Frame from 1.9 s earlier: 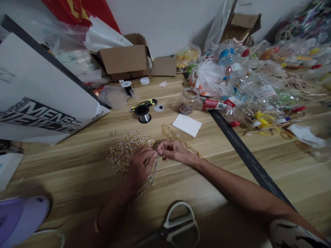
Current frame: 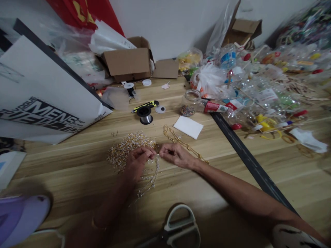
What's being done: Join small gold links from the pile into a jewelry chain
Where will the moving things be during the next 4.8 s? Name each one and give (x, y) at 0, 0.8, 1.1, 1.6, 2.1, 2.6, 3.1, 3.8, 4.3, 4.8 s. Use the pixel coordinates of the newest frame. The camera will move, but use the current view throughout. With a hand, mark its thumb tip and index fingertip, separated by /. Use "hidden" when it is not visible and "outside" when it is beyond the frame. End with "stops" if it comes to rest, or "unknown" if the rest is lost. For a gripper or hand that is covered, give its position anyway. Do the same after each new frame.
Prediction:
left hand: (152, 152)/(152, 157) (151, 152)/(151, 155) (155, 153)/(155, 157) (161, 157)/(158, 159) (159, 155)/(157, 158) stops
right hand: (161, 155)/(163, 159) (160, 155)/(161, 157) (162, 153)/(161, 155) (163, 155)/(158, 151) stops

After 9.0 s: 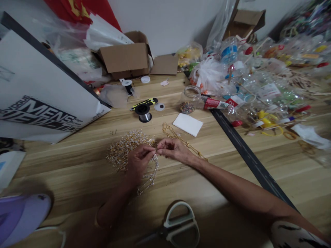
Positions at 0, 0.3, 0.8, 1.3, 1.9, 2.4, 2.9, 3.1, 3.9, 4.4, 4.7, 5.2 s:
right hand: (157, 153)/(158, 152) (158, 150)/(160, 153) (157, 152)/(159, 151) (158, 151)/(160, 153) (158, 149)/(160, 151) (159, 146)/(162, 149) (162, 144)/(163, 147) (161, 144)/(163, 148) (159, 148)/(162, 152) (159, 151)/(161, 155) (157, 152)/(158, 154) (156, 152)/(157, 155)

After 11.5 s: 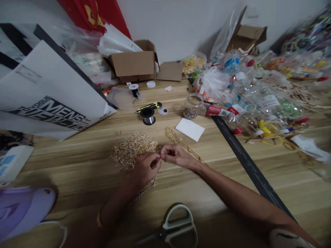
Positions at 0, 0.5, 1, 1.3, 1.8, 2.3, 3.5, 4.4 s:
left hand: (159, 159)/(160, 163) (158, 157)/(160, 158) (158, 154)/(159, 156) (158, 154)/(158, 158) (158, 156)/(157, 161) (161, 157)/(158, 162) stops

